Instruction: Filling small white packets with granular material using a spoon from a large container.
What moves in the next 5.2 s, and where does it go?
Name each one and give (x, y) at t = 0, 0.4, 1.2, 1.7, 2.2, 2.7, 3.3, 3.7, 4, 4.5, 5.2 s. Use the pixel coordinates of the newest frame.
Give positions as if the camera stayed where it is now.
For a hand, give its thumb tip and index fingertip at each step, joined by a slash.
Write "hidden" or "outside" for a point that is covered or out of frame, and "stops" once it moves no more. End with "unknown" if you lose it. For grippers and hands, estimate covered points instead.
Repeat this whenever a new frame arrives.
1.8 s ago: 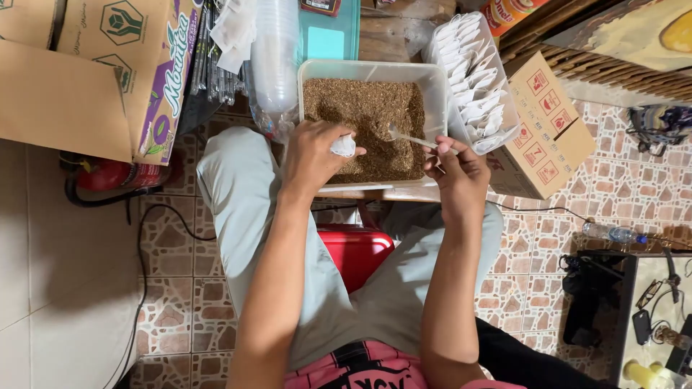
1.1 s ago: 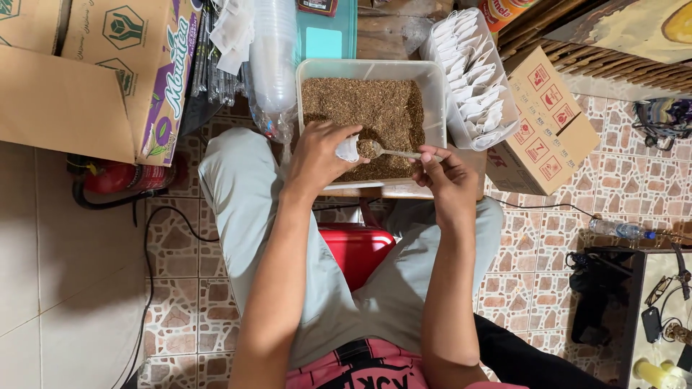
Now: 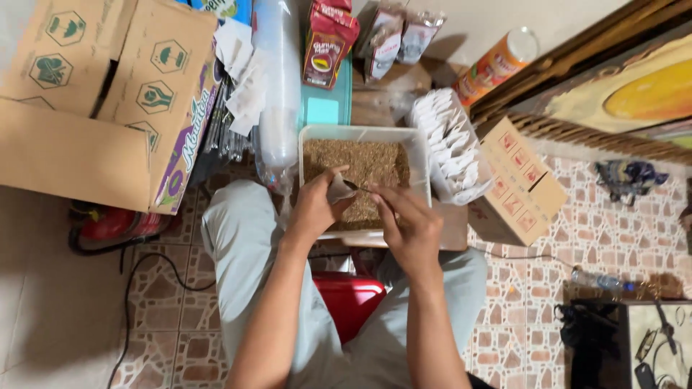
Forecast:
small spoon: (363, 189) (396, 180) (370, 183) (404, 188) (399, 192) (393, 196) (384, 180) (386, 182) (384, 184) (384, 188) (393, 189)
small white packet: (341, 189) (335, 184) (315, 173) (346, 188) (353, 194) (356, 200) (349, 191) stops
left hand: (354, 201)/(350, 165) (352, 192)/(342, 166) (339, 170)/(316, 148) (354, 198)/(348, 161) (361, 208)/(360, 168) (360, 214)/(369, 178) (361, 200)/(354, 159) (353, 202)/(353, 159) (349, 203)/(352, 158) (348, 203)/(352, 155) (348, 202)/(348, 160)
right hand: (369, 195)/(368, 188) (424, 185)/(423, 177) (387, 181)/(384, 178) (433, 195)/(428, 190) (429, 194)/(424, 189) (421, 189)/(415, 186) (407, 175)/(404, 172) (414, 177)/(410, 172) (413, 180)/(408, 173) (412, 191)/(409, 181) (427, 198)/(427, 189)

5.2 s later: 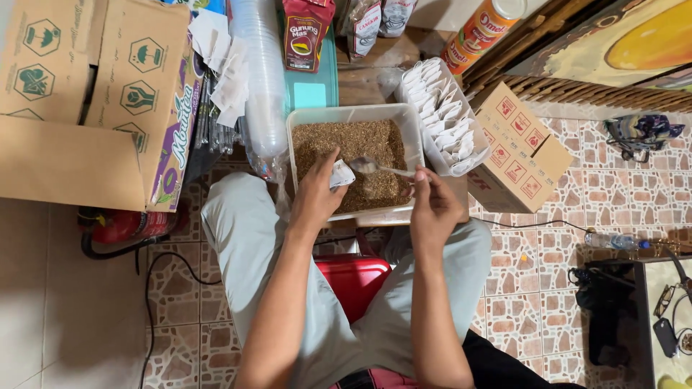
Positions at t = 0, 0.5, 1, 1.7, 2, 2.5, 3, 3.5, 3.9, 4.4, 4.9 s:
small spoon: (385, 169) (386, 164) (393, 159) (348, 174) (381, 164) (387, 167) (378, 173) (369, 169) (371, 171) (378, 162) (362, 178)
small white packet: (341, 174) (339, 176) (339, 172) (308, 162) (320, 164) (337, 177) (344, 180) (343, 177) (341, 175) (314, 162) (309, 160)
left hand: (342, 186)/(337, 143) (343, 189)/(323, 137) (345, 187)/(323, 134) (328, 161)/(307, 136) (329, 174)/(322, 138) (341, 189)/(342, 148) (348, 196)/(354, 156) (353, 192)/(349, 147) (348, 193)/(345, 146) (329, 172)/(309, 133) (323, 168)/(299, 131)
right hand: (419, 174)/(419, 164) (413, 181)/(413, 171) (421, 172)/(419, 161) (366, 168)/(362, 163) (408, 166)/(405, 159) (420, 162)/(416, 155) (407, 165)/(406, 152) (392, 164)/(388, 151) (389, 172)/(386, 162) (406, 166)/(405, 160) (383, 180)/(381, 172)

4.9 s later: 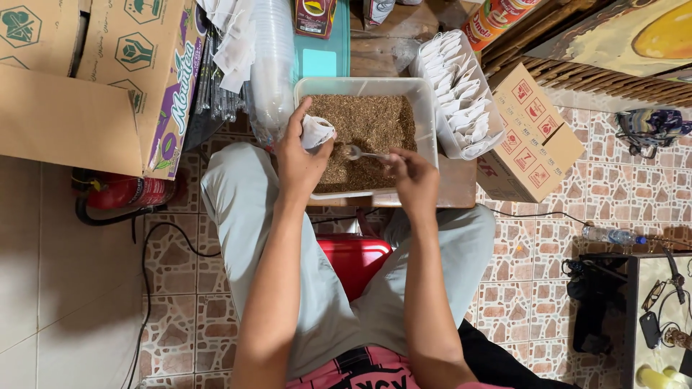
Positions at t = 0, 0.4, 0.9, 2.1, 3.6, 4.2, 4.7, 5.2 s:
small spoon: (370, 155) (408, 143) (391, 151) (383, 149) (387, 148) (405, 173) hidden hidden
small white packet: (316, 132) (340, 145) (348, 152) (317, 135) (346, 149) (329, 133) (350, 148) (377, 150)
left hand: (330, 141)/(307, 99) (349, 160)/(344, 114) (357, 167)/(357, 116) (332, 140)/(311, 101) (357, 165)/(350, 116) (348, 137)/(321, 102) (341, 147)/(347, 112) (355, 142)/(359, 115)
right hand: (392, 158)/(390, 150) (444, 148)/(441, 140) (420, 154)/(418, 143) (413, 153)/(411, 146) (419, 154)/(415, 145) (432, 173)/(436, 169) (362, 150)/(366, 146) (385, 146)/(391, 145)

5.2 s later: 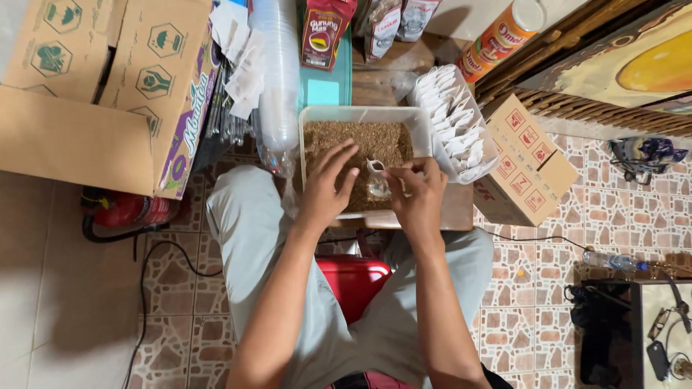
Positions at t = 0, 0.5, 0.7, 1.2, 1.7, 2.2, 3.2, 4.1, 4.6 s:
small white packet: (376, 176) (371, 185) (369, 185) (370, 183) (376, 179) (371, 181) (358, 166) (364, 180) (363, 182)
left hand: (356, 168)/(359, 144) (365, 175)/(361, 177) (365, 176)/(361, 180) (364, 178)/(360, 182) (367, 183)/(367, 183) (363, 184)/(366, 182) (352, 175)/(348, 168) (357, 175)/(360, 172) (356, 174)/(359, 167)
right hand: (384, 172)/(389, 172) (386, 183)/(385, 185) (384, 180)/(386, 183) (380, 183)/(383, 185) (382, 178)/(391, 176) (374, 159)/(385, 140) (329, 226)/(321, 197) (365, 186)/(371, 164) (370, 185)/(373, 179)

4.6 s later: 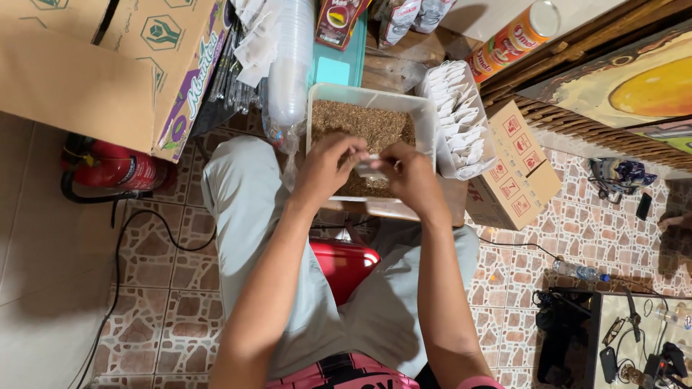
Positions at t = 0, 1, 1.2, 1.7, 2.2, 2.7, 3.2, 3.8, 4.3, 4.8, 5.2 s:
small white packet: (369, 164) (402, 152) (397, 156) (365, 164) (371, 161) (506, 156) (494, 156) (484, 168) (481, 168) (473, 167) (466, 161)
left hand: (363, 155)/(367, 148) (322, 125)/(328, 116) (331, 127)/(335, 112) (362, 158)/(365, 144) (365, 156)/(367, 135) (364, 148)/(364, 128) stops
right hand: (374, 169)/(378, 163) (395, 149)/(401, 148) (391, 151)/(394, 148) (373, 150)/(373, 143) (377, 157)/(377, 152) (532, 152)/(516, 148) (503, 146)/(499, 141) (503, 164)/(500, 160) (495, 167)/(492, 161) (486, 167)/(483, 164) (473, 171)/(472, 166)

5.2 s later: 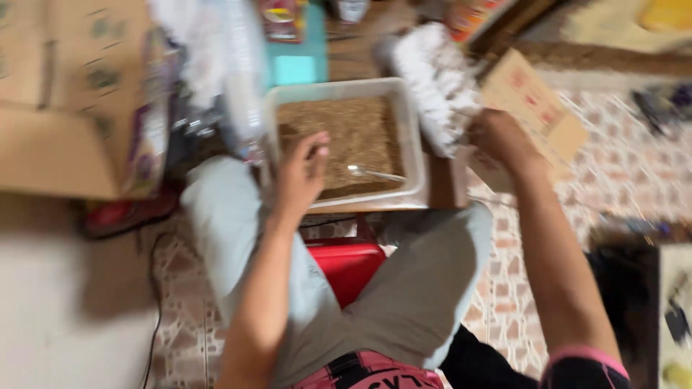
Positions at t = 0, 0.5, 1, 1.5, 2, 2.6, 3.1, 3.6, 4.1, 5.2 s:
small white packet: hidden hidden hidden hidden (198, 70) (341, 147) (339, 163) (343, 177) stops
left hand: (325, 147)/(325, 130) (318, 146)/(321, 129) (299, 166)/(313, 134) (197, 97)/(189, 80) (182, 77)/(183, 79) (324, 163)/(328, 163) (332, 163)/(331, 160) (351, 185)/(349, 166) (344, 178)/(354, 163) (338, 180)/(343, 162)
right hand: (472, 140)/(471, 134) (476, 134)/(474, 128) (391, 176)/(393, 174) (400, 168)/(399, 175) (393, 167)/(391, 169) (338, 182)/(337, 167) (352, 171)/(348, 169) (351, 178)/(361, 174) (348, 177)/(361, 171) (340, 190)/(342, 184)

